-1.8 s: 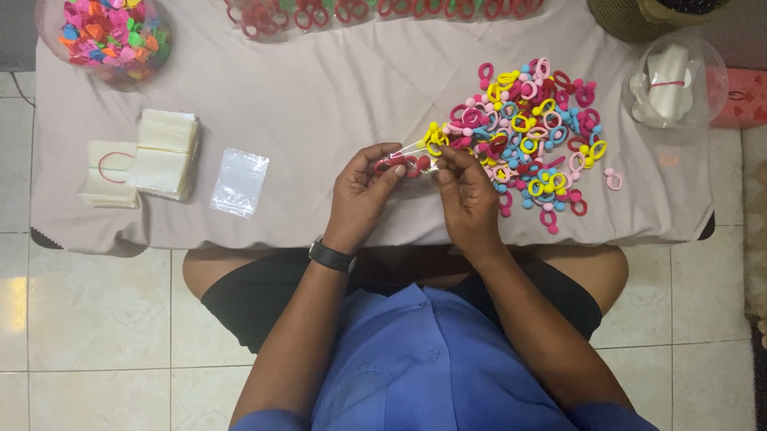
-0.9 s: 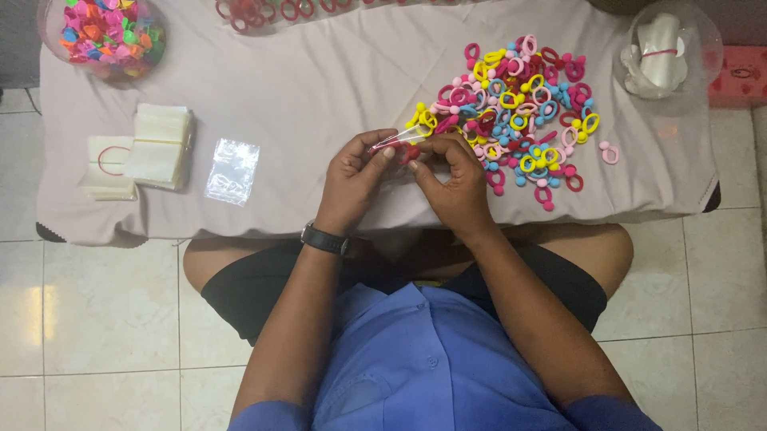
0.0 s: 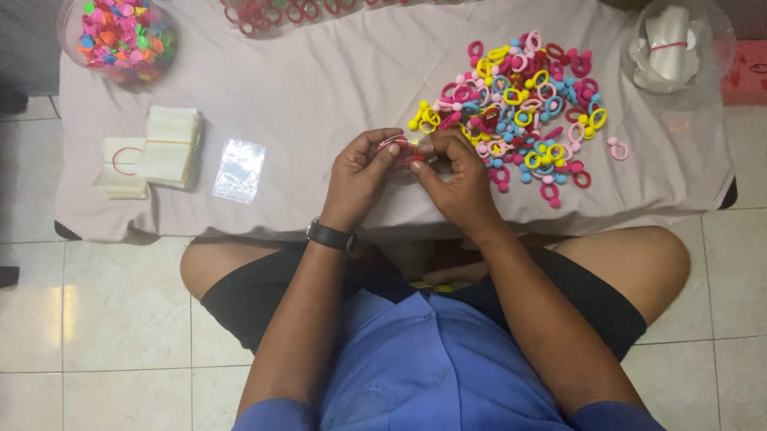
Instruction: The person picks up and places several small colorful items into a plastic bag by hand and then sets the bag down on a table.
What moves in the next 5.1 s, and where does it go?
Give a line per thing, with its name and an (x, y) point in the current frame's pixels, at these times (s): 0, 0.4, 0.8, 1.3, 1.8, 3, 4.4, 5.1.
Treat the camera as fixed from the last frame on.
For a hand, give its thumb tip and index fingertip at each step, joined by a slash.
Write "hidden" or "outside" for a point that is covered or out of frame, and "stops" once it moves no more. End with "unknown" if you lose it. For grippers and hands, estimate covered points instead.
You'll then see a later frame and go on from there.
small clear bag with red hair ties: (405, 150) (406, 148) (406, 151) (400, 147) (400, 146) (403, 152) (343, 106) (355, 117)
left hand: (399, 147)/(401, 131) (402, 151)/(402, 131) (392, 145)/(395, 126) (403, 158)/(396, 122) (401, 165)/(394, 116) (396, 177)/(397, 114) (336, 122)/(306, 92) (349, 130)/(327, 104)
right hand: (412, 161)/(420, 153) (417, 163)/(419, 156) (409, 172)/(414, 147) (411, 165)/(414, 154) (408, 165)/(409, 146) (405, 169)/(407, 155) (419, 154)/(427, 125) (412, 166)/(410, 145)

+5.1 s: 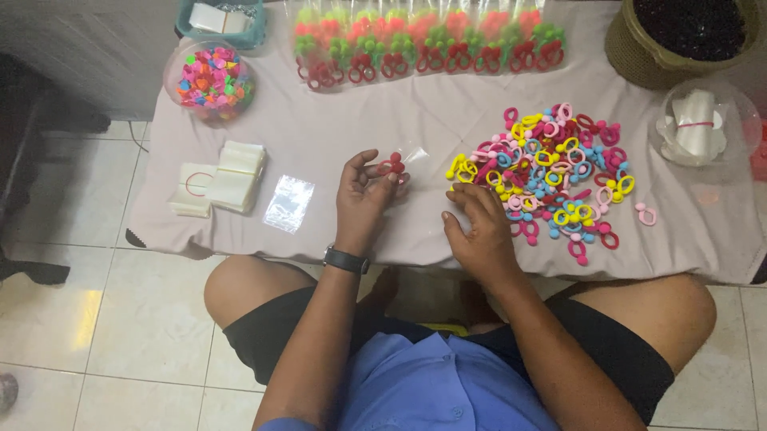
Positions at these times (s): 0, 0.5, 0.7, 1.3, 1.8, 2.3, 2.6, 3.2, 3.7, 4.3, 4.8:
small clear bag with red hair ties: (399, 165) (392, 168) (394, 169) (397, 170) (412, 176) (409, 178) (411, 174) (413, 174) (410, 177) (405, 174) (385, 143)
left hand: (393, 176)/(375, 153) (390, 173)/(388, 157) (394, 175)/(390, 159) (395, 175)/(392, 162) (411, 186)/(409, 170) (409, 188)/(407, 173) (409, 187)/(409, 173) (412, 187)/(408, 170) (408, 186)/(405, 170) (404, 184)/(398, 165) (376, 153)/(371, 146)
right hand: (446, 212)/(447, 194) (444, 212)/(442, 200) (443, 213)/(441, 202) (439, 210)/(439, 200) (438, 193)/(440, 168) (424, 188)/(422, 182) (419, 191)/(426, 184) (422, 179)/(424, 171) (428, 180)/(424, 163) (424, 190)/(422, 178) (428, 202)/(422, 183)

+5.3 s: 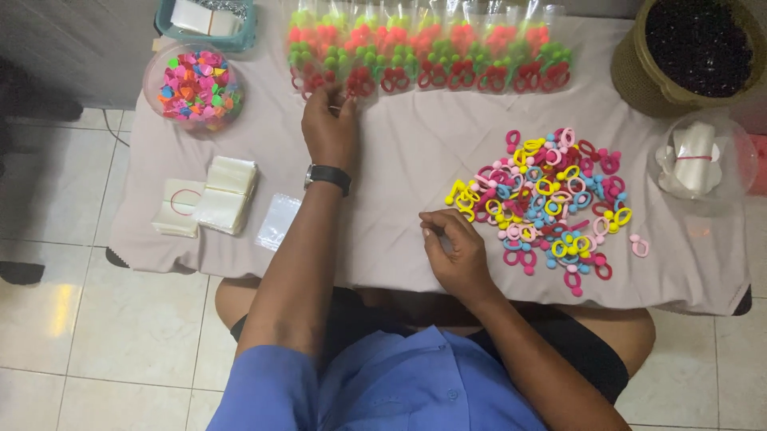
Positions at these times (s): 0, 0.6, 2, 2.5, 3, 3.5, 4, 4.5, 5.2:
empty small clear plastic bag: (278, 220) (278, 220) (278, 220) (278, 220) (278, 220) (278, 220) (287, 213) (287, 215) (427, 215)
left hand: (352, 102)/(342, 87) (370, 117)/(358, 90) outside unknown

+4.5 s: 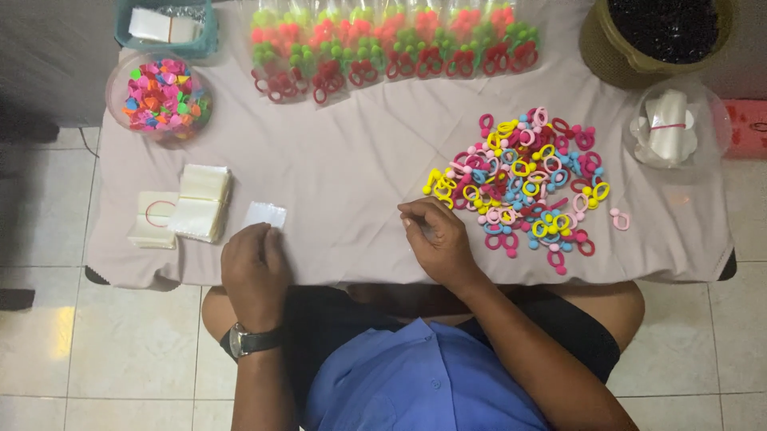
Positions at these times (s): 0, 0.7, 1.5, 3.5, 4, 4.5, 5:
empty small clear plastic bag: (264, 220) (404, 209) (406, 214) (392, 201) stops
left hand: (268, 228)/(269, 227) (396, 206)/(397, 202) (409, 227)/(391, 188) (407, 214)/(392, 179) stops
right hand: (409, 219)/(399, 209) (408, 216)/(407, 211) (430, 214)/(428, 212) unknown

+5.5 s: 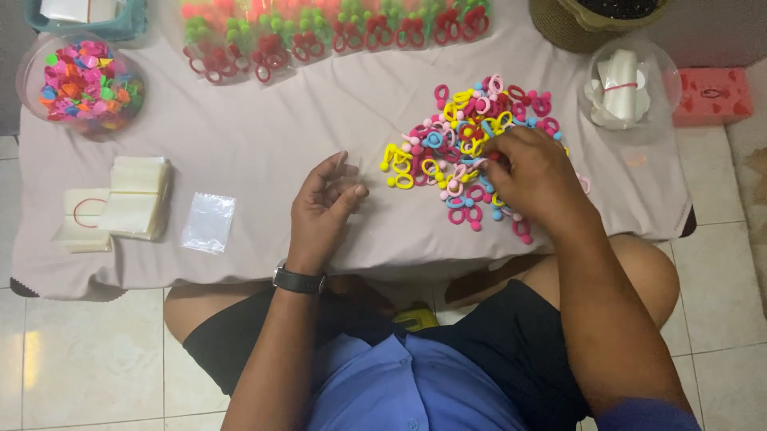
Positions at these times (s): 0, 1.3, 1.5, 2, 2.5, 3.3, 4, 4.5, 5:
bunch of pink and yellow hair ties: (441, 141) (451, 135) (444, 143) (412, 140) stops
right hand: (488, 165)/(486, 153) (487, 143)/(475, 124) (473, 144)/(461, 123) (465, 154)/(465, 134) (522, 118)/(514, 100) (478, 150)/(482, 138) (474, 146)/(469, 130) (473, 132)/(465, 107) (489, 129)/(479, 111)

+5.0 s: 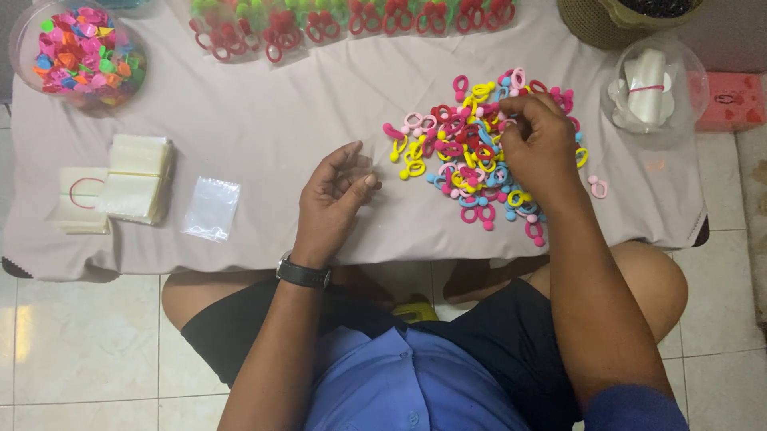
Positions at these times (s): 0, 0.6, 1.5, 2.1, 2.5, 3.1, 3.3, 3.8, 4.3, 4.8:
right hand: (510, 125)/(501, 106) (499, 131)/(493, 113) (512, 122)/(509, 105) (508, 122)/(502, 108) (435, 181)/(427, 177) (424, 174)/(421, 165) stops

